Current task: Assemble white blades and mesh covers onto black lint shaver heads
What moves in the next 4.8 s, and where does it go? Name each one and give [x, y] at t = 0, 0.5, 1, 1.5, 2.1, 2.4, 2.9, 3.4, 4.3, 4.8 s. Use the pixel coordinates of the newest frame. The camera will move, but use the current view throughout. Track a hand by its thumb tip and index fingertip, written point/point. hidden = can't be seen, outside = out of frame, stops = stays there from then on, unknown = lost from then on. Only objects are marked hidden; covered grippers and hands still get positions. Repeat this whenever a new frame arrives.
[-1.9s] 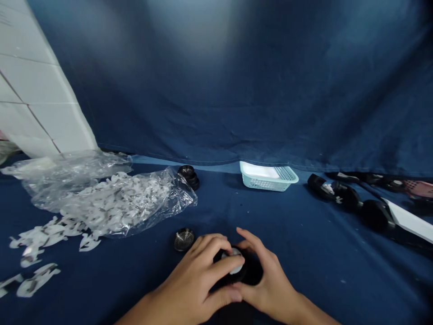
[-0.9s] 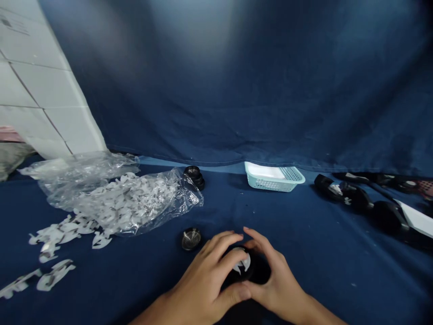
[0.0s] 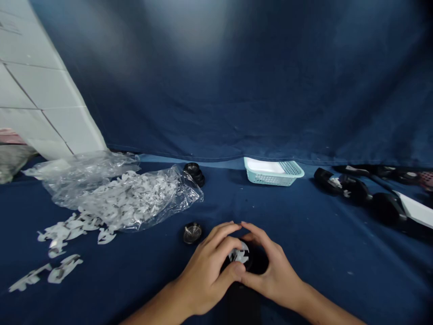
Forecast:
black lint shaver body: [248, 274] [248, 285] [249, 282] [248, 285] [248, 285] [247, 287] [246, 288] [246, 287] [245, 282] [245, 280]
white blade rotor: [239, 253] [240, 256] [240, 255] [241, 258] [241, 261] [239, 262] [239, 263] [239, 261] [248, 256] [250, 254]
left hand: [245, 267]/[247, 252] [246, 263]/[249, 250] [237, 265]/[242, 261] [235, 259]/[242, 255] [238, 272]/[239, 269] [237, 262]/[244, 258] [235, 266]/[243, 270] [233, 253]/[243, 258] [243, 278]/[249, 247] [241, 276]/[245, 252]
right hand: [238, 275]/[242, 225] [238, 276]/[243, 226] [238, 280]/[243, 226] [238, 282]/[243, 228] [238, 283]/[243, 229] [238, 281]/[242, 230] [238, 282]/[243, 230] [239, 282]/[243, 231] [248, 266]/[255, 236] [249, 265]/[256, 235]

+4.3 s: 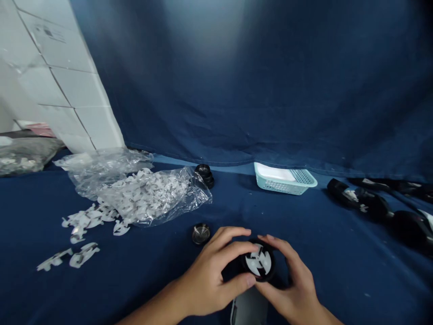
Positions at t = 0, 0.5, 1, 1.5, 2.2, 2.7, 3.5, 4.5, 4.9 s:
black lint shaver body: [254, 286] [255, 285] [255, 285] [254, 274] [261, 271] [258, 272] [274, 272] [263, 274] [264, 273]
white blade rotor: [258, 261] [260, 259] [260, 258] [256, 249] [253, 245] [254, 245] [264, 232] [250, 257] hidden
round metal mesh cover with black rim: [201, 233] [201, 233] [201, 233] [203, 232] [207, 225] [223, 230] [208, 227] [240, 257] [243, 255]
left hand: [252, 282]/[260, 251] [250, 279]/[255, 256] [254, 289]/[258, 250] [215, 227]/[218, 215] [217, 231]/[217, 215] [228, 237]/[212, 239] [205, 206]/[217, 220] [244, 287]/[244, 231] [248, 281]/[248, 232]
right hand: [257, 271]/[266, 241] [258, 270]/[267, 240] [259, 268]/[267, 240] [254, 263]/[262, 229] [253, 263]/[256, 224] [252, 263]/[257, 224] [278, 242]/[254, 239] [270, 266]/[254, 241] [263, 271]/[254, 239]

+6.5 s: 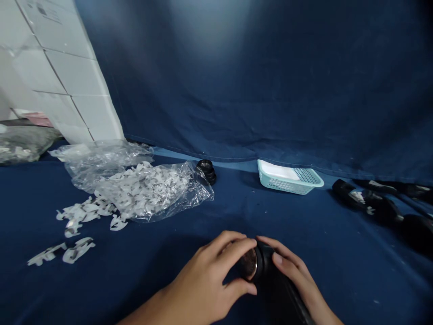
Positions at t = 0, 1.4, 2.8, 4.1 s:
black lint shaver body: [277, 283] [277, 285] [273, 277] [268, 276]
round metal mesh cover with black rim: [251, 264] [249, 266] [247, 256] [243, 255]
left hand: [251, 288]/[259, 245] [255, 297]/[254, 249] [253, 279]/[245, 231] [249, 262]/[245, 253]
right hand: [272, 252]/[257, 239] [270, 264]/[261, 245] [266, 266]/[261, 244] [266, 254]/[255, 242]

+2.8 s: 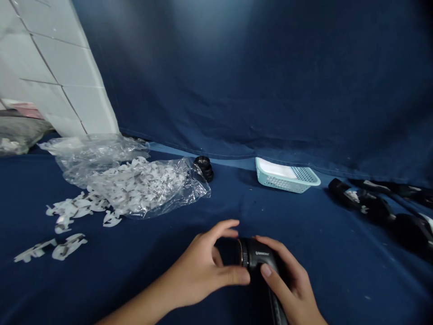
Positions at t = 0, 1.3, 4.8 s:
black lint shaver body: [268, 275] [263, 274] [265, 305]
round metal mesh cover with black rim: [242, 254] [238, 253] [237, 288]
left hand: [248, 277]/[241, 229] [244, 260]/[240, 251] outside/[265, 278]
right hand: [261, 264]/[257, 243] [262, 252]/[251, 240] unknown

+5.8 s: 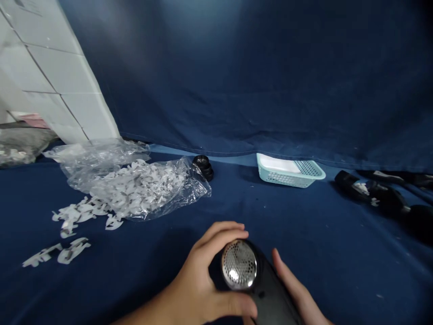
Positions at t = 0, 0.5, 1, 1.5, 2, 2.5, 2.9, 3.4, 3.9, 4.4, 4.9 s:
black lint shaver body: [266, 293] [261, 265] [258, 267] [258, 265] [258, 263] [259, 265] [259, 265] [259, 265] [259, 265] [263, 266] [264, 267]
round metal mesh cover with black rim: [239, 265] [236, 241] [234, 243] [233, 241] [232, 240] [233, 242] [233, 242] [233, 243] [233, 243] [236, 246] [237, 247]
left hand: [258, 322]/[250, 236] [238, 265]/[240, 220] [236, 267]/[240, 223] [238, 259]/[237, 217] [239, 261]/[237, 220] [239, 264]/[237, 220] [239, 264]/[235, 217] [240, 264]/[239, 224] [240, 264]/[240, 226] [244, 267]/[242, 228] [245, 269]/[243, 230]

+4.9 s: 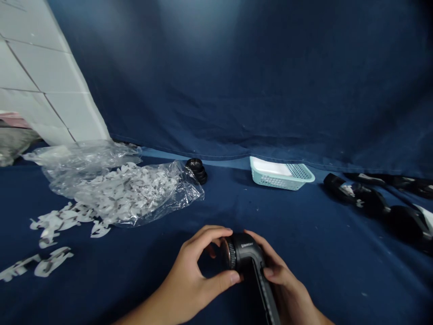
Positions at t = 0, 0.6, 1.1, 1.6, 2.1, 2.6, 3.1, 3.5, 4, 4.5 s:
left hand: [236, 275]/[235, 236] [240, 283]/[237, 239] [240, 284]/[237, 239] [239, 284]/[237, 239] [239, 283]/[236, 239] [239, 284]/[236, 239] [238, 282]/[236, 239] [237, 283]/[236, 239] [237, 280]/[236, 238] [238, 278]/[237, 238]

